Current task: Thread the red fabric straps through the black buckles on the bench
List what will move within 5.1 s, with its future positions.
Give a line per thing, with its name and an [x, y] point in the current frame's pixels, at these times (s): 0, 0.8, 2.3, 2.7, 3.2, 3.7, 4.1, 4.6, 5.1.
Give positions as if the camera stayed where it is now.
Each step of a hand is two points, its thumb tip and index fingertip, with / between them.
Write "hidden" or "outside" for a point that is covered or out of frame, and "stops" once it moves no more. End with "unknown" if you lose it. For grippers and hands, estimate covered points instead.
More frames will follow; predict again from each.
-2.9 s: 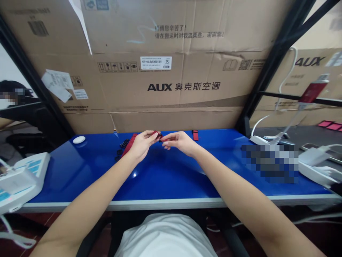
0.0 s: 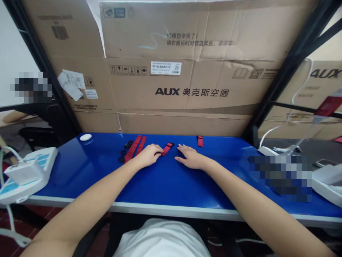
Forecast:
red strap with black buckles: [167, 148] [168, 147] [168, 147] [168, 147] [168, 147] [168, 147] [172, 144] [182, 144] [198, 143]
red fabric strap: [141, 146] [141, 146] [141, 146] [141, 146] [141, 146] [141, 146] [143, 143] [176, 150] [176, 163]
left hand: [162, 155]/[167, 155] [167, 155]/[161, 146] [167, 156]/[162, 146] [167, 156]/[162, 146] [167, 156]/[162, 146] [167, 156]/[162, 146] [159, 151]/[147, 146] [170, 161]/[173, 155] [130, 140]/[129, 141]

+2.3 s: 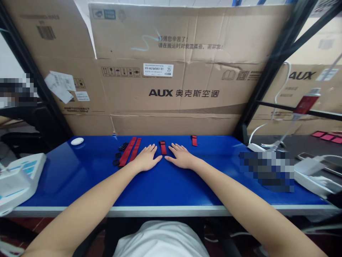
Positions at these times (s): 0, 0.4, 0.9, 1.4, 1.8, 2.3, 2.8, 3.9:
red strap with black buckles: [163, 148] [163, 148] [163, 148] [163, 148] [167, 145] [176, 144] [191, 143] [191, 143]
red fabric strap: [136, 149] [136, 149] [136, 149] [136, 149] [137, 145] [170, 150] [170, 163] [168, 158]
left hand: [162, 157]/[157, 147] [162, 156]/[157, 147] [163, 156]/[157, 147] [163, 156]/[157, 147] [155, 152]/[142, 148] [165, 162]/[168, 155] [124, 142]/[123, 143] [131, 146]/[127, 143]

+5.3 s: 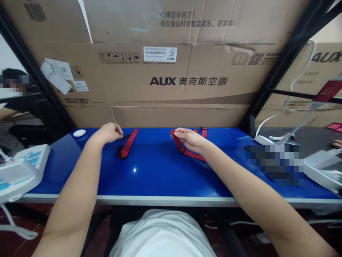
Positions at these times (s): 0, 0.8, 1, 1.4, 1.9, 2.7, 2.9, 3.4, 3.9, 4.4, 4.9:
red fabric strap: [182, 148] [169, 140] [168, 141] [167, 142] [166, 142] [168, 144] [167, 144] [166, 144] [168, 140] [163, 142] [161, 148]
black plastic buckle: [118, 153] [119, 150] [130, 148] [160, 141] [161, 141] [164, 143] [164, 143] [164, 143] [162, 141] [163, 132] [160, 135]
black plastic buckle: hidden hidden hidden hidden hidden hidden hidden hidden [175, 141] [163, 143] [160, 149]
left hand: [124, 137]/[122, 136] [124, 150]/[121, 145] [139, 139]/[135, 137] [163, 139]/[162, 138] [162, 139]/[165, 135] [166, 146]/[167, 141] [165, 146]/[166, 141] [167, 143]/[168, 141] [161, 143]/[162, 141] [163, 131]/[161, 131] [162, 133]/[160, 133]
right hand: [174, 135]/[175, 134] [167, 138]/[169, 139] [167, 140]/[168, 142] [167, 141]/[169, 143] [168, 141]/[169, 143] [170, 141]/[173, 144] [170, 143]/[172, 145] [167, 142]/[170, 144] [176, 143]/[176, 141] [167, 142]/[166, 141] [162, 161]/[165, 154]

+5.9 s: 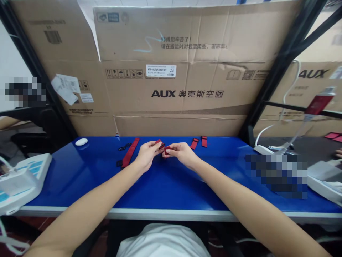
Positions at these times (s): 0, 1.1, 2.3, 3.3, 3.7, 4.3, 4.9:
left hand: [163, 143]/[161, 144] [166, 144]/[165, 144] [166, 145]/[165, 148] [160, 159]/[164, 160] [165, 156]/[166, 156] [163, 158]/[158, 148] [163, 158]/[157, 148]
right hand: [165, 151]/[164, 152] [166, 149]/[166, 152] [163, 153]/[167, 147] [174, 154]/[172, 153] [169, 160]/[168, 148] [164, 158]/[169, 147] unknown

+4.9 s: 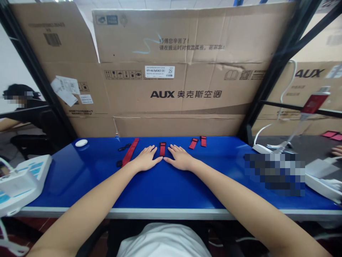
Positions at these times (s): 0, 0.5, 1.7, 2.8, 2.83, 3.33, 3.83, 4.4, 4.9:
red fabric strap: [162, 149] [162, 149] [162, 149] [193, 141] [193, 141] stops
red fabric strap: [130, 152] [130, 152] [130, 152] [130, 152] [130, 152] [131, 152] [165, 150] [169, 160] [173, 161]
left hand: [163, 158]/[157, 148] [163, 158]/[158, 148] [163, 158]/[157, 148] [123, 159]/[121, 156] [123, 160]/[120, 157] [133, 156]/[128, 157] [158, 156]/[160, 157] [129, 140]/[129, 140] [126, 152]/[122, 150]

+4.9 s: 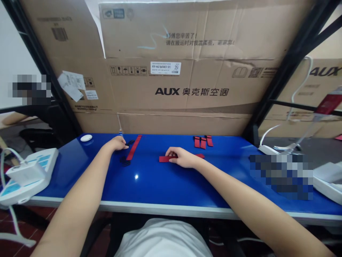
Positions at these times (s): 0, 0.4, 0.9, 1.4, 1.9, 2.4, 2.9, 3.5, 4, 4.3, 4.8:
red fabric strap: [176, 158] [172, 152] [171, 149] [169, 150] [175, 147] [174, 149] [173, 151] [172, 153] [169, 155] [169, 154] [167, 149]
black plastic buckle: [128, 145] [149, 141] [165, 147] [167, 147] hidden hidden hidden hidden hidden hidden hidden
black plastic buckle: [127, 163] [127, 163] [127, 163] [127, 163] [127, 163] [127, 163] [127, 163] [125, 161] [161, 154] [163, 151] [170, 149]
left hand: [130, 148]/[126, 146] [151, 140]/[150, 139] [163, 147]/[164, 146] [165, 150]/[166, 148] [128, 159]/[132, 155] [132, 162]/[131, 156] [132, 165]/[131, 160] [131, 165]/[129, 157] [162, 155]/[159, 152] [165, 150]/[165, 148] [168, 151]/[168, 147]
right hand: [170, 160]/[167, 157] [168, 150]/[169, 153] [170, 147]/[170, 148] [169, 147]/[168, 144] [173, 144]/[174, 145] [171, 147]/[173, 148] [171, 148]/[172, 150] [169, 151]/[170, 153] [168, 154]/[169, 155] [170, 152]/[170, 153] [170, 148]/[169, 145]

